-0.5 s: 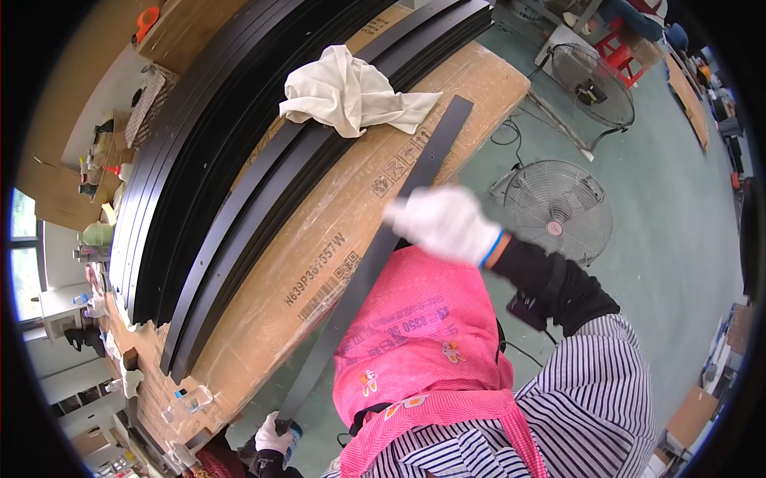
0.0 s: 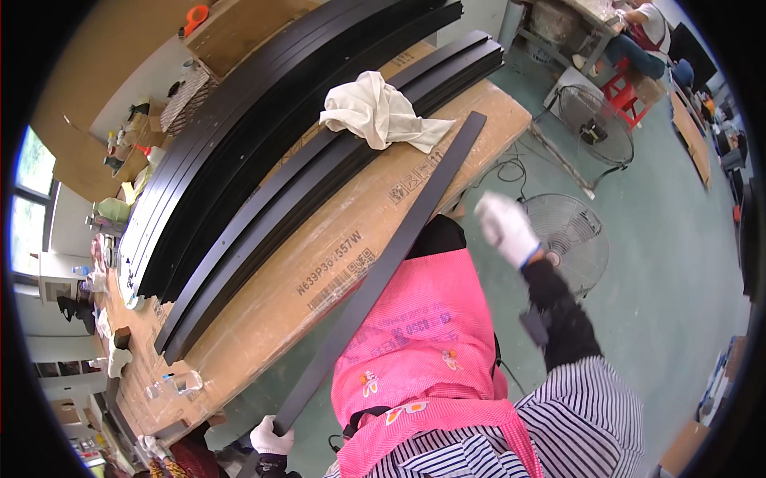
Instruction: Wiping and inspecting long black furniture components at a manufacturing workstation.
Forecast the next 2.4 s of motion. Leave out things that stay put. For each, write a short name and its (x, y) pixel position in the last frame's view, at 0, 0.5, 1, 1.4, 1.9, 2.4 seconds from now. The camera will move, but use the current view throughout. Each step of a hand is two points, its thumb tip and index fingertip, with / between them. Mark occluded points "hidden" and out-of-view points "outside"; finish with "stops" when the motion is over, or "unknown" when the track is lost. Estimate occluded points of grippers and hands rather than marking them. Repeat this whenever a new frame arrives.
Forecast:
long black furniture strip: (387, 262) (375, 212) (296, 136) (284, 136) (254, 160) (254, 160)
white wiping cloth: (376, 112) (376, 112) (376, 112) (376, 112) (376, 112) (418, 78)
long black furniture strip: (291, 167) (291, 167) (291, 167) (291, 167) (271, 198) (241, 238)
left hand: (289, 426)/(278, 420) (294, 375)/(268, 355) (219, 268)/(196, 251) (207, 230)/(198, 238) (270, 217)/(250, 210) (297, 197)/(269, 191)
right hand: (484, 212)/(482, 218) (428, 99)/(415, 111) (378, 84)/(375, 86) (432, 214)/(431, 231) (388, 171)/(393, 167) (426, 61)/(433, 65)

